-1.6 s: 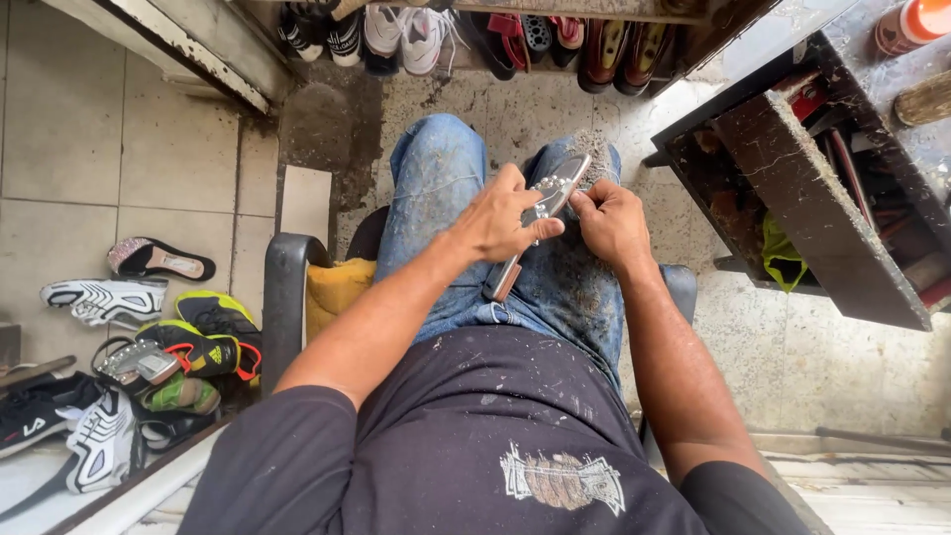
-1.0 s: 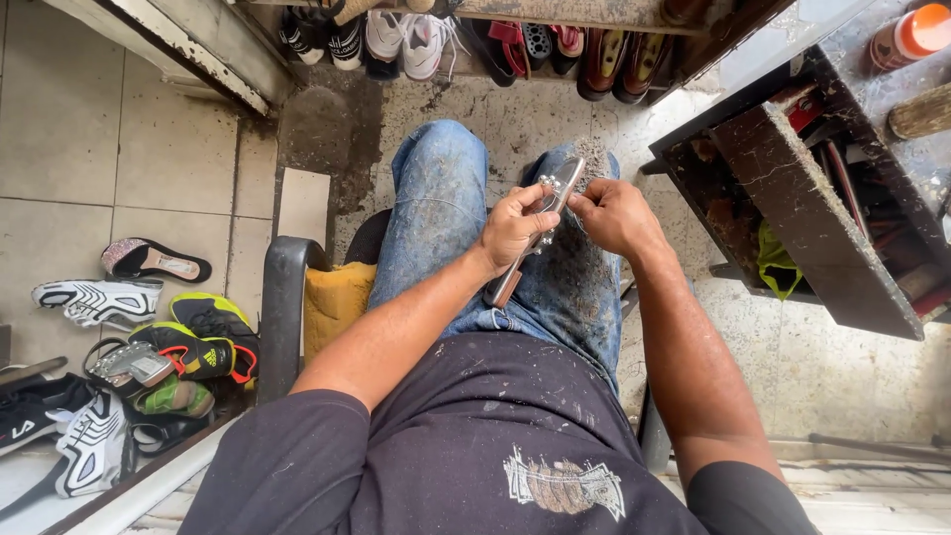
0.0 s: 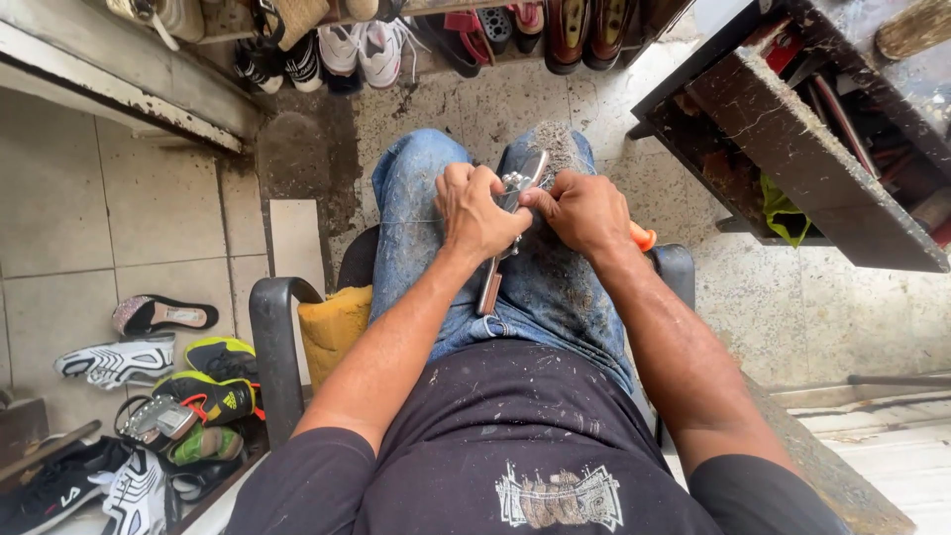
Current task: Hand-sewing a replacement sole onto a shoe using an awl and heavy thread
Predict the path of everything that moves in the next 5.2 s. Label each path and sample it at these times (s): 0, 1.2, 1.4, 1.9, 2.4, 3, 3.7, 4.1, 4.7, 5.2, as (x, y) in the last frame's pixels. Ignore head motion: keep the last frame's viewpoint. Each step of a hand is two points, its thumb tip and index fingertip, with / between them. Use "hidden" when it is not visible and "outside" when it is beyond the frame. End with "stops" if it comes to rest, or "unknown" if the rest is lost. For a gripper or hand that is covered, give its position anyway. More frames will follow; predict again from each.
studded flat sandal with brown sole: (511, 226) (495, 228) (502, 226) (490, 228) (483, 232) (482, 232) (480, 235) (480, 237) (502, 226) (506, 222)
orange-handled awl: (636, 233) (560, 322) (560, 322) (560, 322) (560, 322) (560, 322) (560, 322) (560, 322) (588, 312) (573, 265)
heavy white thread: (416, 221) (529, 180) (525, 195) (523, 188) (557, 170) (508, 181) (449, 222) (438, 198) (556, 184) (556, 184)
left hand: (526, 206)/(494, 196) (508, 205)/(482, 201) (515, 204)/(487, 198) (491, 201)/(469, 184) (481, 203)/(445, 172) (389, 218)/(374, 181) (443, 229)/(438, 266) (397, 212)/(407, 215) (505, 205)/(504, 157) (486, 200)/(497, 168)
right hand: (517, 191)/(549, 202) (552, 186)/(556, 171) (546, 247)/(547, 204) (567, 207)/(582, 141) (637, 164)/(654, 144) (527, 197)/(541, 159) (467, 212)/(493, 193) (477, 213)/(500, 162) (586, 321)/(580, 301) (562, 292)/(560, 244)

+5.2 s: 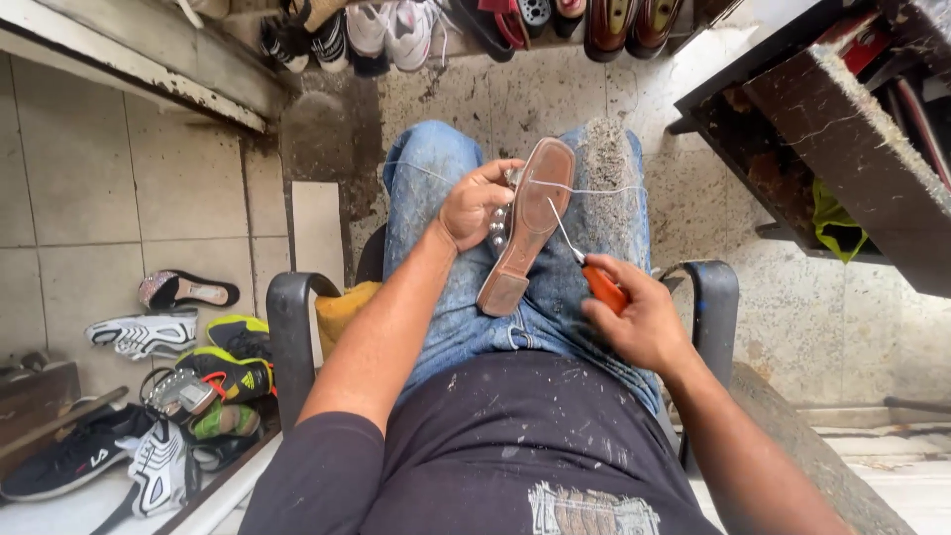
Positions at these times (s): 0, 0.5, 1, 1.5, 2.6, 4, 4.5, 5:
orange-handled awl: (599, 282) (585, 268) (593, 261) (620, 258) (613, 262) (614, 254) (626, 253) (626, 230)
left hand: (509, 201)/(523, 167) (511, 201)/(522, 167) (518, 203)/(525, 167) (540, 210)/(546, 158) (545, 208)/(557, 158) (544, 211)/(559, 150) (547, 217)/(565, 157) (543, 221)/(562, 168)
right hand: (584, 306)/(586, 255) (572, 275)/(574, 242) (586, 268)/(584, 235) (613, 267)/(609, 236) (606, 270)/(602, 243) (608, 261)/(605, 236) (616, 261)/(610, 234) (622, 251)/(610, 226)

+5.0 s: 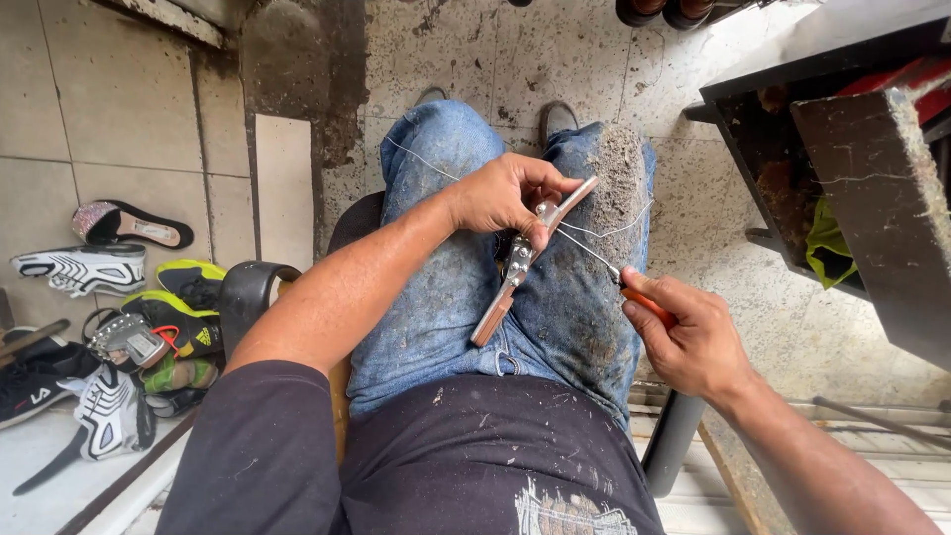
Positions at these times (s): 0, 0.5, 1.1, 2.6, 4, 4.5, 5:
studded flat sandal with brown sole: (525, 257) (521, 252) (519, 252) (525, 250) (524, 267) (522, 260) (577, 282)
orange-handled awl: (642, 300) (633, 283) (629, 280) (630, 273) (631, 332) (624, 294) (709, 316)
heavy white thread: (594, 233) (594, 233) (594, 233) (594, 233) (594, 233) (532, 214) (467, 195)
left hand: (545, 249)/(577, 188) (544, 247)/(571, 196) (545, 245)/(568, 194) (548, 240)/(567, 190) (556, 237)/(544, 213) (555, 230)/(539, 206) (609, 238)/(590, 218)
right hand: (629, 308)/(622, 278) (627, 295)/(617, 269) (617, 290)/(614, 274) (617, 277)/(611, 256) (618, 296)/(602, 265) (603, 293)/(594, 269) (615, 240)/(613, 229)

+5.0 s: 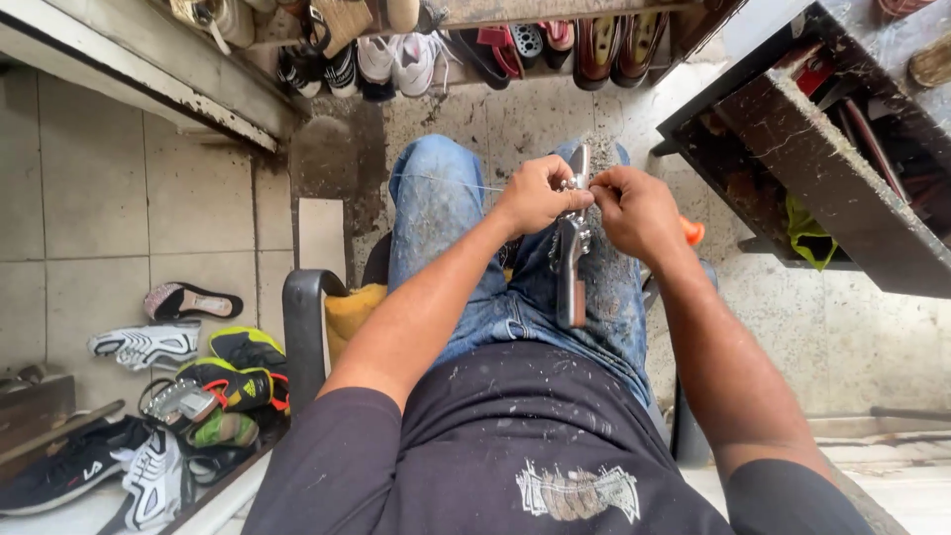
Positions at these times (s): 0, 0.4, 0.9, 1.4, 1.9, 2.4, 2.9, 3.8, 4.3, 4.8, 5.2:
studded flat sandal with brown sole: (572, 238) (574, 239) (570, 240) (568, 245) (568, 245) (570, 241) (557, 248) (530, 234) stops
orange-handled awl: (676, 226) (682, 240) (673, 250) (671, 249) (674, 252) (690, 233) (707, 214) (582, 312) stops
heavy white thread: (475, 186) (531, 198) (553, 199) (448, 218) (446, 216) (449, 217) (586, 196) (579, 195) (571, 193) (575, 207) (565, 188)
left hand: (589, 195)/(572, 185) (505, 201)/(503, 202) (537, 214)/(544, 222) (571, 225)/(555, 197) (577, 231)/(567, 197) (586, 234)/(555, 222) (556, 228)/(537, 217) (533, 212)/(517, 197) (544, 215)/(512, 185) (532, 216)/(521, 184) (536, 220)/(526, 190)
right hand: (593, 193)/(591, 187) (599, 196)/(595, 195) (588, 196)/(586, 198) (585, 198)/(585, 202) (588, 199)/(586, 200) (575, 210)/(589, 215) (579, 204)/(634, 219) (618, 213)/(626, 208) (623, 206)/(641, 201) (642, 250)/(651, 249) (589, 200)/(593, 154)

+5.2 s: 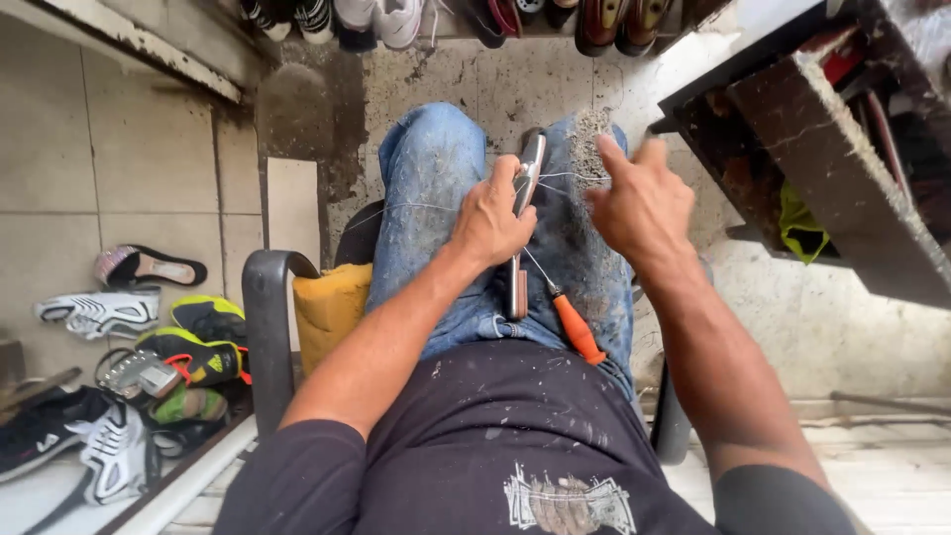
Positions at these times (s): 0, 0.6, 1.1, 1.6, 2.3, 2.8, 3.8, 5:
orange-handled awl: (574, 321) (574, 321) (574, 321) (574, 321) (574, 321) (574, 321) (574, 321) (596, 267)
heavy white thread: (562, 177) (576, 187) (543, 188) (543, 210) (530, 214) (532, 216) (592, 190) (592, 190)
left hand: (529, 214)/(520, 180) (467, 200)/(456, 184) (428, 196)/(421, 157) (480, 212)/(477, 242) (498, 263)/(470, 265) (502, 269)/(482, 272) (553, 213)/(547, 157) (528, 205)/(542, 172)
right hand: (589, 196)/(596, 145) (659, 210)/(653, 226) (649, 204)/(633, 227) (616, 208)/(609, 228) (585, 205)/(585, 227) (561, 229)/(561, 254) (710, 181)/(717, 181) (583, 277)/(590, 245)

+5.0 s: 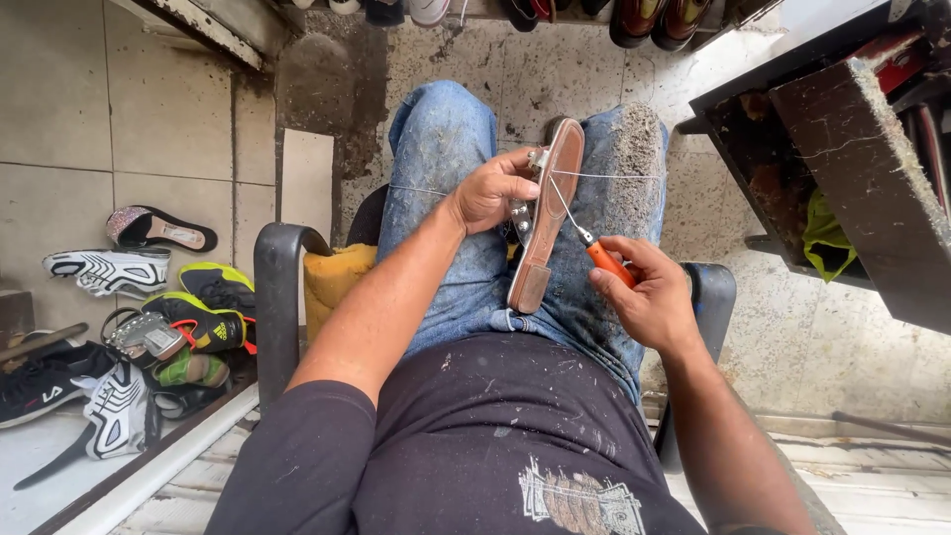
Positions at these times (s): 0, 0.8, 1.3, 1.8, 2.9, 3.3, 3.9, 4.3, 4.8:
studded flat sandal with brown sole: (545, 215) (561, 223) (561, 224) stops
orange-handled awl: (608, 263) (638, 276) (634, 269) (642, 267) (641, 194) (641, 197) (633, 190) (614, 185) (611, 207)
heavy white thread: (602, 175) (602, 175) (602, 175) (602, 175) (602, 175) (602, 175) (602, 175) (602, 175) (514, 176)
left hand: (542, 194)/(559, 160) (571, 207)/(586, 153) (570, 207)/(585, 155) (570, 211)/(586, 168) (564, 204)/(584, 164) (564, 205)/(582, 167) (562, 212)/(577, 174) (567, 211)/(578, 165) (467, 178)/(465, 169)
right hand: (592, 273)/(603, 241) (647, 268)/(629, 243) (637, 273)/(628, 243) (648, 263)/(633, 237) (640, 225)/(626, 218) (644, 216)/(624, 206) (639, 219)/(616, 203) (610, 210)/(604, 202) (564, 206)/(585, 203)

